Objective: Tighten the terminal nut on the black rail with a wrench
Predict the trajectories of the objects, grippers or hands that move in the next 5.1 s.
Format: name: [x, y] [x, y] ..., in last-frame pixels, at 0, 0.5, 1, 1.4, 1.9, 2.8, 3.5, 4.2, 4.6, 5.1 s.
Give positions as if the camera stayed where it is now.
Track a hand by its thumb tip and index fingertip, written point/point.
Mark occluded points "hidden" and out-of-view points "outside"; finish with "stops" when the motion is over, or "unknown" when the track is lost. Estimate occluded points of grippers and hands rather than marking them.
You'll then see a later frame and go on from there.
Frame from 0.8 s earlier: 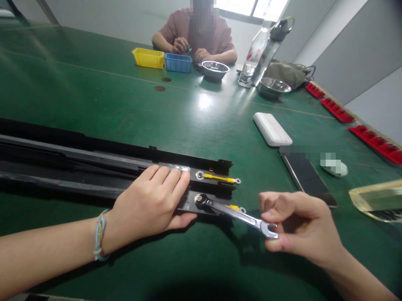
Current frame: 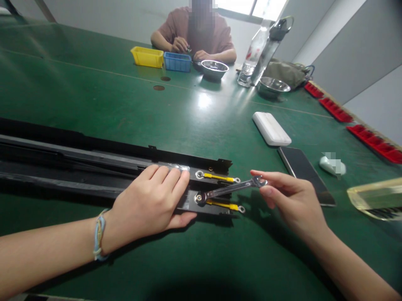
silver combination wrench: [232, 189] [237, 207] [232, 192] [234, 198] [235, 211] [233, 198] [234, 199] [236, 203] [236, 211] [231, 191]
right hand: [252, 184]/[247, 176] [263, 227]/[260, 209] [264, 190]/[259, 183] [267, 201]/[266, 193] [272, 237]/[268, 221] [267, 206]/[266, 195] [266, 208]/[264, 196] [267, 214]/[267, 203] [268, 236]/[267, 219] [259, 186]/[257, 179]

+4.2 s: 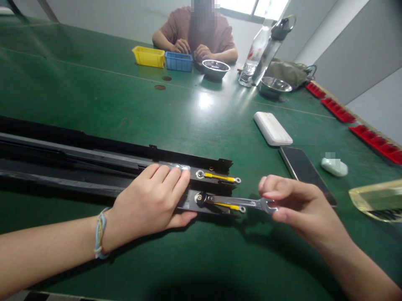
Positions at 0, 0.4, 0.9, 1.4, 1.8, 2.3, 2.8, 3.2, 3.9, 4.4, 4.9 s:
silver combination wrench: [237, 201] [238, 210] [233, 190] [237, 202] [238, 211] [234, 191] [236, 199] [237, 210] [233, 191] [234, 194] [237, 210]
right hand: [269, 213]/[269, 202] [270, 235]/[269, 218] [261, 185]/[259, 178] [270, 216]/[271, 205] [271, 239]/[273, 224] [261, 189]/[261, 182] [265, 205]/[266, 197] [268, 238]/[270, 223] [261, 191]/[258, 183] [262, 197]/[261, 190] [269, 243]/[270, 223]

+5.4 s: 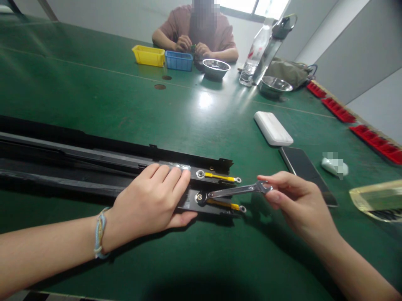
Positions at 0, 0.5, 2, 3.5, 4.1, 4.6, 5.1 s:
silver combination wrench: [234, 191] [236, 196] [236, 201] [235, 195] [238, 205] [236, 197] [234, 192]
right hand: [261, 190]/[258, 185] [266, 201]/[264, 193] [264, 214]/[265, 203] [262, 197]/[263, 192] [266, 230]/[278, 220] [260, 206]/[265, 197] [263, 194]/[260, 188]

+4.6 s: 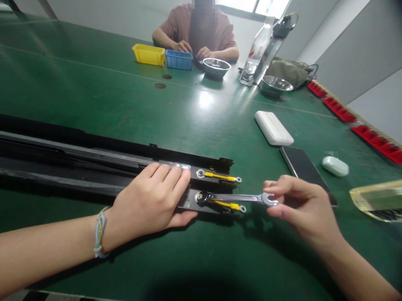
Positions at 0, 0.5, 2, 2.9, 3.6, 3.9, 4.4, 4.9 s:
silver combination wrench: [237, 198] [235, 193] [234, 188] [244, 211] [236, 188] [237, 188] [243, 203] [245, 213]
right hand: [262, 207]/[267, 198] [265, 195]/[262, 189] [259, 182]/[254, 174] [278, 249]/[278, 228] [259, 184]/[257, 177] [260, 183]/[260, 176] [273, 217]/[275, 205] [276, 248]/[285, 232]

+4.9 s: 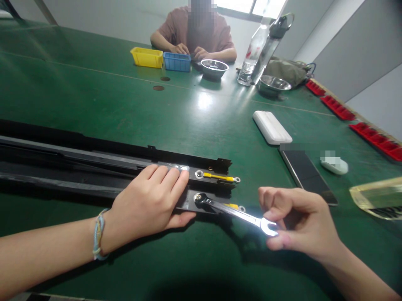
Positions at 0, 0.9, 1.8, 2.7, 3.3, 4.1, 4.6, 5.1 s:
silver combination wrench: [236, 213] [229, 188] [233, 210] [231, 190] [235, 200] [238, 211] [237, 191] [243, 206]
right hand: [265, 248]/[275, 232] [255, 185]/[254, 176] [259, 237]/[269, 225] [256, 187]/[255, 179] [264, 211]/[263, 199] [273, 241]/[270, 221] [260, 189]/[258, 179] [277, 220]/[275, 206]

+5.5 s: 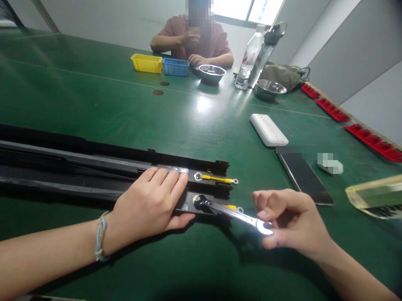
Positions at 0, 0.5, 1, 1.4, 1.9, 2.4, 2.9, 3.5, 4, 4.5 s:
silver combination wrench: [234, 214] [233, 204] [229, 193] [230, 205] [230, 218] [229, 200] [226, 193] [228, 211] [228, 217] [226, 194]
left hand: [195, 209]/[185, 178] [193, 210]/[183, 179] [192, 214]/[181, 181] [189, 213]/[179, 180] [189, 212]/[179, 180] [188, 214]/[179, 180] stops
right hand: [261, 245]/[269, 230] [260, 218]/[260, 207] [249, 190]/[248, 180] [258, 217]/[259, 204] [260, 258]/[267, 235] [251, 204]/[250, 193] [255, 188]/[247, 179] [265, 236]/[261, 218] [268, 255]/[264, 233] [253, 191]/[247, 182]

